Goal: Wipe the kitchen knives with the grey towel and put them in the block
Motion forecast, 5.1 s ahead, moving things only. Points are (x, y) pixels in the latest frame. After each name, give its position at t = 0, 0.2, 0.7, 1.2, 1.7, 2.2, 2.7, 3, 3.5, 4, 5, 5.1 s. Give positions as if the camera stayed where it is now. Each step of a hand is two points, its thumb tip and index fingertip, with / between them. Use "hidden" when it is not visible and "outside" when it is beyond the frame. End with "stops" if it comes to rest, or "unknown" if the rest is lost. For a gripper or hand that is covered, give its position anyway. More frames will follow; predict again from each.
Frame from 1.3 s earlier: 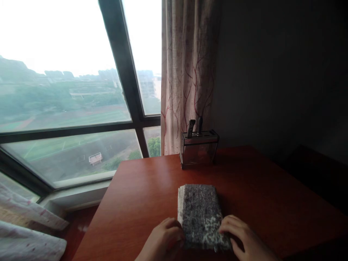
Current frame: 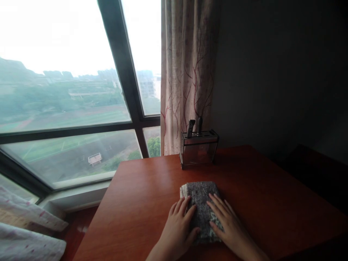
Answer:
folded grey patterned towel: (202, 210) (208, 199) (211, 186) (214, 189) stops
left hand: (196, 231)/(197, 206) (207, 218)/(205, 197) (210, 203)/(207, 186) (177, 198)/(179, 184) (173, 203)/(178, 191) stops
right hand: (212, 220)/(206, 202) (220, 205)/(211, 190) (224, 191)/(213, 179) (177, 196)/(172, 193) (173, 195)/(172, 204) stops

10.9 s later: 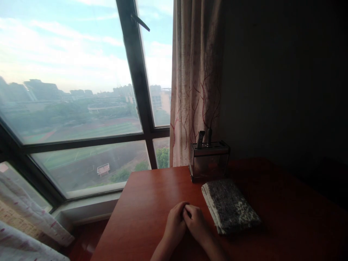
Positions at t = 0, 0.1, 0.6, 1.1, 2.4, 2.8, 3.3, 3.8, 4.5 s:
folded grey patterned towel: (230, 206) (230, 206) (230, 206) (230, 206) (230, 206) (227, 207) (187, 215) (149, 223) (131, 223)
left hand: (184, 218)/(190, 205) (185, 218)/(190, 205) (185, 218)/(190, 205) (184, 218)/(190, 205) (187, 214)/(192, 209) (187, 215)/(192, 210) (179, 213)/(181, 201) (157, 215)/(162, 200) (181, 178)/(177, 163)
right hand: (185, 210)/(184, 219) (185, 210)/(184, 219) (185, 210)/(185, 219) (185, 210)/(185, 219) (221, 200)/(216, 200) (239, 202)/(234, 197) (201, 217)/(195, 210) (190, 222)/(186, 210) (232, 157)/(235, 150)

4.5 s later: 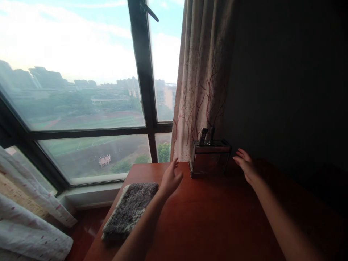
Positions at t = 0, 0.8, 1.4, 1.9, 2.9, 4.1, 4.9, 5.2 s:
metal and clear knife block: (210, 159) (203, 159) (157, 161) (147, 162) stops
black-handled cleaver: (201, 154) (193, 154) (146, 156) (136, 157) stops
left hand: (181, 173)/(178, 158) (192, 161)/(186, 147) (144, 156)/(140, 149) (135, 159)/(126, 152) (186, 196)/(190, 197) stops
right hand: (233, 157)/(236, 150) (220, 157)/(220, 148) (172, 161)/(172, 148) (167, 166)/(167, 154) (188, 196)/(184, 194) (187, 191)/(184, 194) stops

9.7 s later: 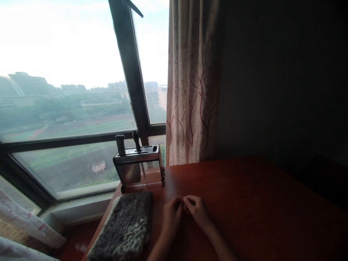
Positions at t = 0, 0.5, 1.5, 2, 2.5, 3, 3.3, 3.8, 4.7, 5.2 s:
folded grey patterned towel: (123, 225) (123, 225) (123, 225) (122, 228) (151, 217) (180, 215) (180, 216) (181, 215) (185, 208) (186, 209)
black-handled cleaver: (126, 163) (126, 163) (126, 163) (126, 163) (126, 163) (126, 163) (126, 163) (126, 163) (123, 146) (123, 138)
left hand: (182, 203)/(186, 203) (181, 203)/(186, 203) (176, 211)/(178, 198) (148, 221)/(144, 208) (149, 211)/(150, 200) (164, 213)/(165, 200) (163, 211)/(165, 199) (156, 205)/(155, 194) (118, 128)/(114, 124) (118, 118)/(115, 115)
right hand: (183, 197)/(181, 205) (184, 197)/(181, 205) (184, 201)/(182, 207) (184, 202)/(181, 209) (183, 202)/(181, 202) (196, 204)/(183, 203) (194, 208)/(184, 208) (190, 207)/(182, 207) (192, 199)/(185, 202) (192, 200)/(185, 201)

